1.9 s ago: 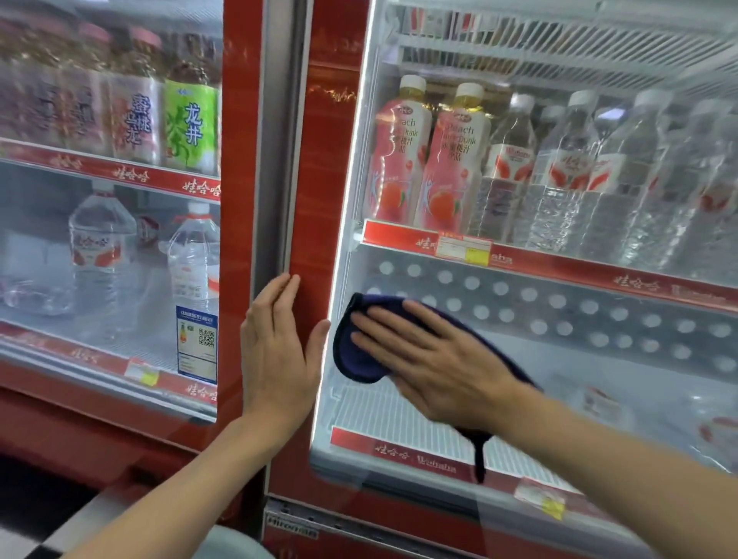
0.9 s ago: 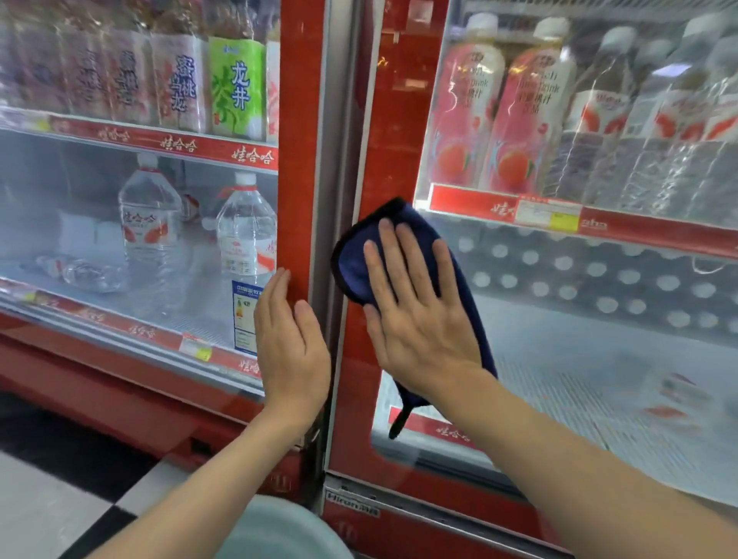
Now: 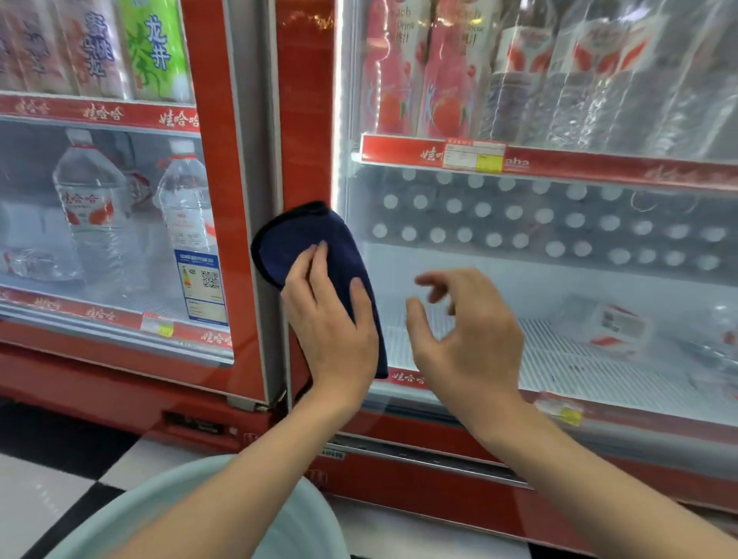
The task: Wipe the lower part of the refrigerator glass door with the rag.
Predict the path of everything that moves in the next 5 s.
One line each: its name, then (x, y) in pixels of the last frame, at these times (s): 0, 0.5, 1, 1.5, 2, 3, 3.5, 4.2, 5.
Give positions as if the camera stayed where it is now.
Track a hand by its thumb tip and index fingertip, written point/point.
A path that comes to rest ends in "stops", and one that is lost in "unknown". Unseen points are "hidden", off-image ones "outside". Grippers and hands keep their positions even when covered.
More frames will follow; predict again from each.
dark blue rag with black trim: (319, 282) (320, 219) (370, 284) (415, 340) (464, 346) (560, 300) (651, 265) (689, 305) (709, 395)
left hand: (352, 276)/(319, 244) (354, 229)/(370, 184) (391, 305)/(430, 274) (431, 360)/(479, 344) (486, 373)/(529, 348) (580, 321)/(628, 279) (672, 287)/outside (704, 329)/outside (713, 416)/outside
right hand: (416, 295)/(421, 278) (448, 344)/(485, 313) (503, 373)/(537, 353) (526, 395)/(543, 363) (563, 390)/(582, 346) (654, 379)/(689, 348) outside outside outside

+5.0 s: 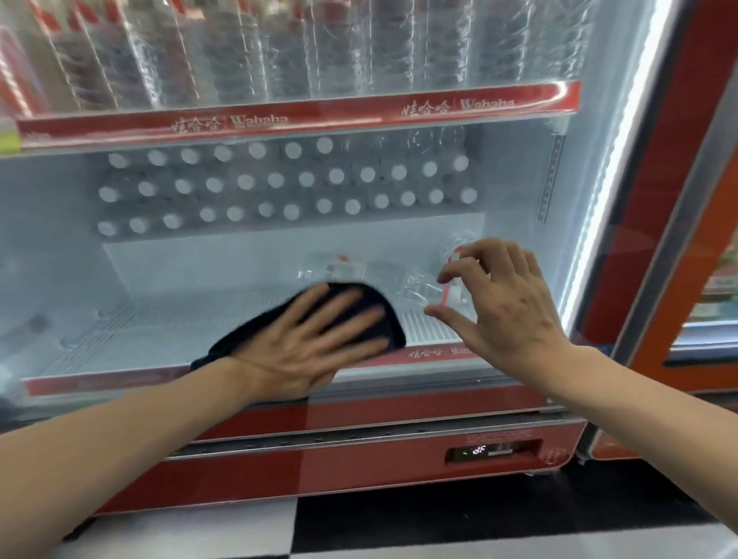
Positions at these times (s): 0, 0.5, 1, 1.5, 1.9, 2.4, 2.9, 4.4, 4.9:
dark blue rag with black trim: (314, 332) (375, 265) (436, 210) (480, 214) (490, 319) (525, 302) (506, 347) (482, 371) (438, 403)
left hand: (339, 348)/(381, 318) (410, 283)/(437, 232) (474, 229)/(512, 173) (514, 235)/(563, 187) (515, 346)/(567, 316) (561, 329)/(616, 308) (533, 357)/(559, 311) (312, 395)/(347, 361) (292, 389)/(322, 358)
right hand: (430, 304)/(449, 273) (488, 299)/(513, 268) (549, 291)/(590, 263) (585, 301)/(619, 274) (645, 291)/(629, 272) (659, 277)/(637, 255) (622, 330)/(598, 305) (465, 374)/(428, 359) (430, 401)/(392, 403)

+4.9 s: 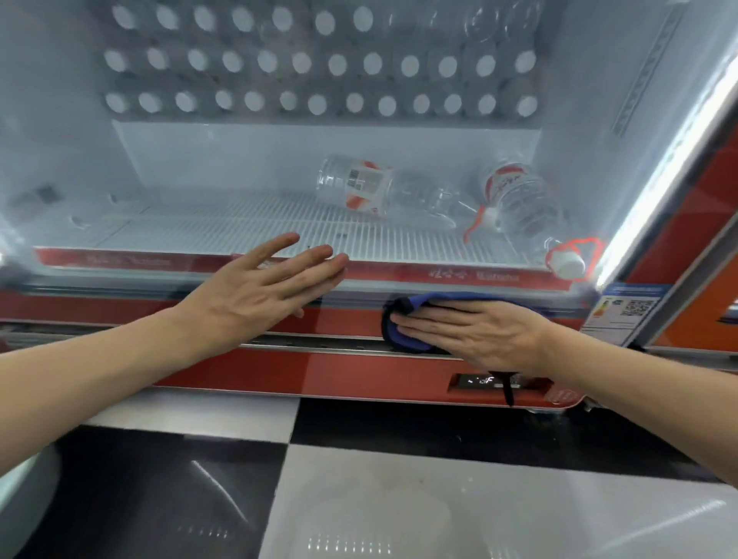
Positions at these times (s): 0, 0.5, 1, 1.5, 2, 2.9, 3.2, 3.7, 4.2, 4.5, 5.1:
dark blue rag with black trim: (455, 325) (422, 328) (369, 250) (309, 231) (246, 238) (234, 313) (183, 260) (151, 285) (119, 309) (55, 232) (19, 258)
left hand: (303, 288)/(338, 256) (263, 285)/(310, 272) (209, 276)/(265, 270) (134, 282)/(213, 278) (109, 281)/(160, 259) (64, 299)/(84, 252) (79, 301)/(48, 257) (68, 309)/(28, 274) (40, 305)/outside (38, 303)/outside (19, 311)/outside
right hand: (447, 323)/(407, 318) (414, 324)/(372, 310) (353, 263)/(318, 221) (296, 240)/(254, 198) (236, 240)/(193, 208) (234, 316)/(182, 307) (186, 264)/(122, 241) unknown

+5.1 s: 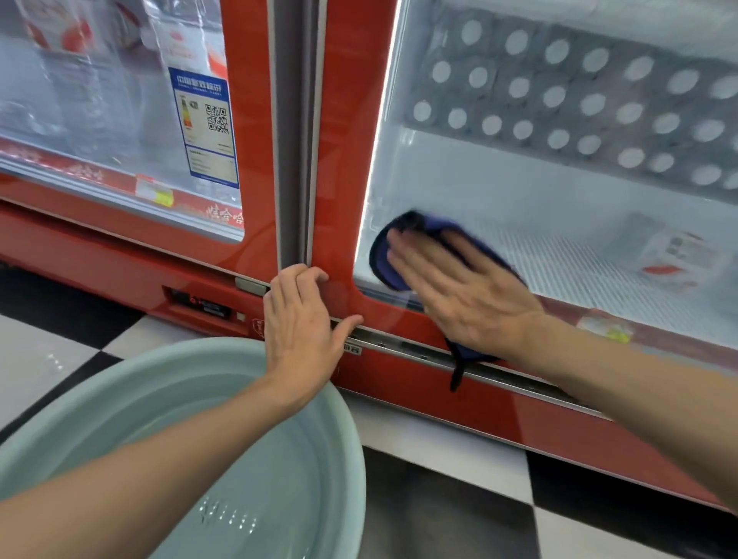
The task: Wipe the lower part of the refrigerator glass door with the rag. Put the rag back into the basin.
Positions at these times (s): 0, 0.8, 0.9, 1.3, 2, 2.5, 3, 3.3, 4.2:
dark blue rag with black trim: (444, 277) (366, 334) (364, 346) (397, 410) (403, 393) (318, 374) (241, 477) outside outside
left hand: (354, 314)/(319, 278) (247, 321)/(250, 272) (244, 321)/(254, 273) (376, 359)/(368, 355) (449, 317)/(449, 334) (265, 298)/(272, 319) (193, 375)/(203, 384) (57, 527)/(75, 535) outside
right hand: (432, 278)/(400, 238) (347, 335)/(333, 319) (336, 348)/(335, 340) (394, 328)/(392, 358) (398, 427)/(406, 407) (401, 389)/(385, 395) (335, 483)/(318, 500) outside outside

